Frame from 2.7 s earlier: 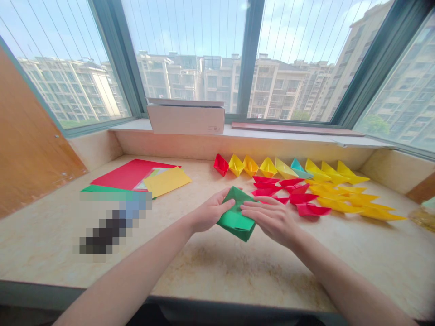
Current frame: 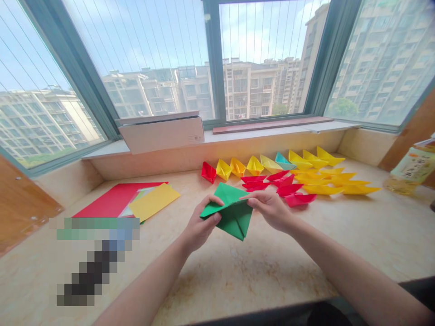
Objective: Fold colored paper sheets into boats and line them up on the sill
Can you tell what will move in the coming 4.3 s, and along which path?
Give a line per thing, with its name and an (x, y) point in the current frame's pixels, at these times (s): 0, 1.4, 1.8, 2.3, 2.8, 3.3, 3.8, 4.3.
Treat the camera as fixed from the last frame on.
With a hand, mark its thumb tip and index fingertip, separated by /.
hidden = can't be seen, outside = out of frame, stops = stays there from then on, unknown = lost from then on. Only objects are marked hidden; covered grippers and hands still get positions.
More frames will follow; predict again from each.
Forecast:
folded green paper: (230, 210) (232, 206) (236, 197) (236, 199) (237, 198) (235, 198) stops
left hand: (220, 216)/(220, 206) (215, 202)/(224, 204) (214, 200)/(217, 196) (213, 201)/(216, 204) (216, 200)/(219, 191) (218, 202)/(227, 199) (211, 201)/(225, 208) (215, 202)/(229, 199)
right hand: (246, 201)/(241, 205) (248, 196)/(247, 205) (254, 190)/(255, 199) (255, 191)/(252, 194) (255, 189)/(249, 183) (253, 190)/(247, 183) (253, 193)/(247, 184) (255, 191)/(248, 180)

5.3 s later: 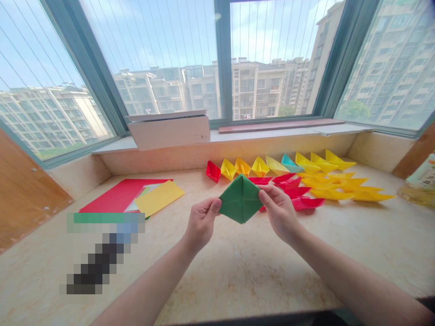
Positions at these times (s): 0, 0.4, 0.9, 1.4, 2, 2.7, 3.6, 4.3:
folded green paper: (241, 198) (239, 219) (240, 220) (243, 222) (243, 221) (246, 221) (256, 197) (245, 196)
left hand: (220, 201)/(230, 202) (242, 217)/(243, 216) (241, 213)/(242, 210) (240, 211)/(247, 210) (242, 212)/(246, 212) (249, 222)/(251, 212) (246, 220)/(249, 220) (222, 196)/(220, 215)
right hand: (259, 193)/(255, 189) (249, 204)/(244, 201) (243, 209)/(241, 199) (249, 206)/(246, 211) (244, 211)/(241, 211) (247, 210)/(243, 210) (269, 177)/(262, 182) (261, 190)/(252, 185)

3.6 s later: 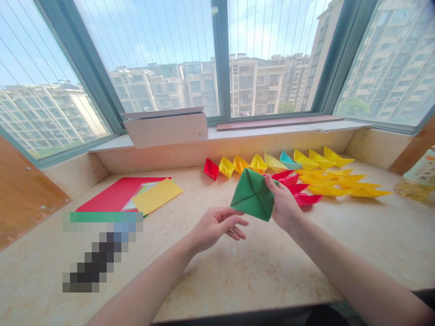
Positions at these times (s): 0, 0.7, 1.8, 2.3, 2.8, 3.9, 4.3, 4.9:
folded green paper: (253, 194) (241, 193) (238, 200) (237, 198) (236, 197) (235, 197) (237, 201) (232, 198)
left hand: (242, 217)/(245, 217) (218, 194)/(216, 212) (223, 203)/(224, 217) (213, 202)/(222, 217) (217, 201)/(228, 203) (212, 199)/(225, 201) (215, 199)/(226, 206) (208, 188)/(226, 188)
right hand: (266, 174)/(258, 179) (258, 187)/(248, 182) (253, 196)/(242, 194) (255, 195)/(244, 193) (250, 198)/(242, 195) (250, 198)/(245, 200) (252, 196)/(240, 198) (252, 203)/(239, 195)

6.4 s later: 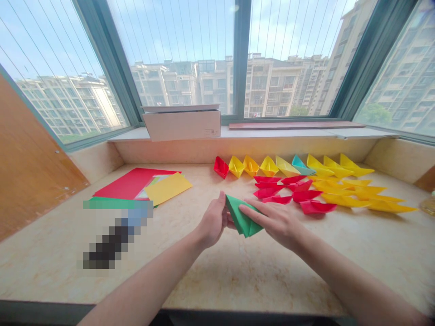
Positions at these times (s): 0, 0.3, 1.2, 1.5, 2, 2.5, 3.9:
folded green paper: (243, 216) (243, 217) (254, 215) (257, 214) (252, 214) (247, 213) (240, 203)
left hand: (225, 190)/(246, 205) (227, 190)/(246, 206) (235, 197)/(243, 198) (236, 201)/(246, 201) (234, 197)/(241, 199) (232, 193)/(241, 202) (244, 204)/(238, 195)
right hand: (261, 215)/(242, 207) (258, 215)/(239, 208) (261, 208)/(257, 213) (262, 205)/(259, 206) (259, 207)/(254, 212) (265, 213)/(244, 208) (260, 208)/(251, 202)

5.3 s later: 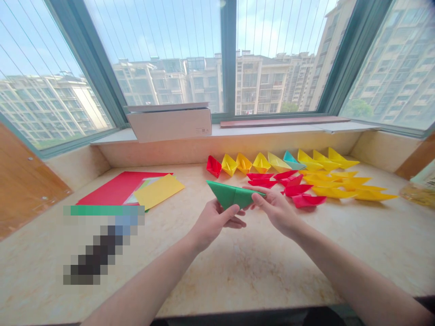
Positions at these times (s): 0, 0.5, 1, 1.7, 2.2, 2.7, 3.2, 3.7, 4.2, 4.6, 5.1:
folded green paper: (232, 196) (231, 198) (230, 193) (244, 209) (249, 216) (243, 211) (240, 209) (241, 202) (240, 195) (235, 191) (231, 193)
left hand: (241, 205)/(242, 203) (238, 206)/(238, 207) (237, 201)/(237, 208) (241, 212)/(245, 228) (243, 212)/(244, 227) (236, 200)/(242, 209) (236, 210)/(239, 211) (232, 207)/(237, 218) (228, 198)/(225, 215) (227, 196)/(227, 189) (222, 190)/(230, 192)
right hand: (250, 196)/(241, 188) (252, 207)/(245, 221) (247, 201)/(244, 216) (245, 213)/(250, 239) (246, 207)/(252, 230) (254, 197)/(257, 222) (255, 203)/(256, 229) (265, 199)/(253, 224) (252, 199)/(251, 214) (254, 196)/(248, 200) (242, 216)/(232, 193)

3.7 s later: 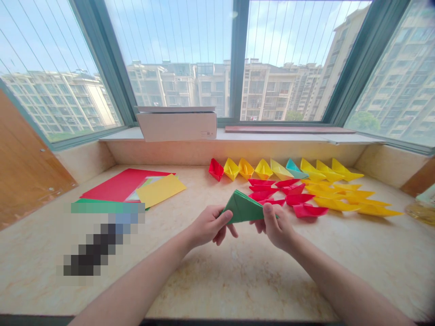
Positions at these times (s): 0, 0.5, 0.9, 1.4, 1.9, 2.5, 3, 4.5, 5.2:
folded green paper: (241, 207) (241, 199) (236, 196) (232, 198) (233, 205) (243, 214) (236, 207) stops
left hand: (233, 211)/(237, 223) (229, 202)/(225, 219) (229, 200)/(228, 193) (224, 193)/(231, 196) (226, 197)/(234, 199) (240, 211)/(249, 204) (236, 207)/(245, 206) (241, 216)/(224, 212) (241, 218)/(237, 197)
right hand: (266, 205)/(252, 230) (253, 205)/(251, 220) (255, 202)/(248, 206) (241, 221)/(233, 198) (242, 217)/(233, 201) (234, 228)/(232, 213) (236, 223)/(234, 201) unknown

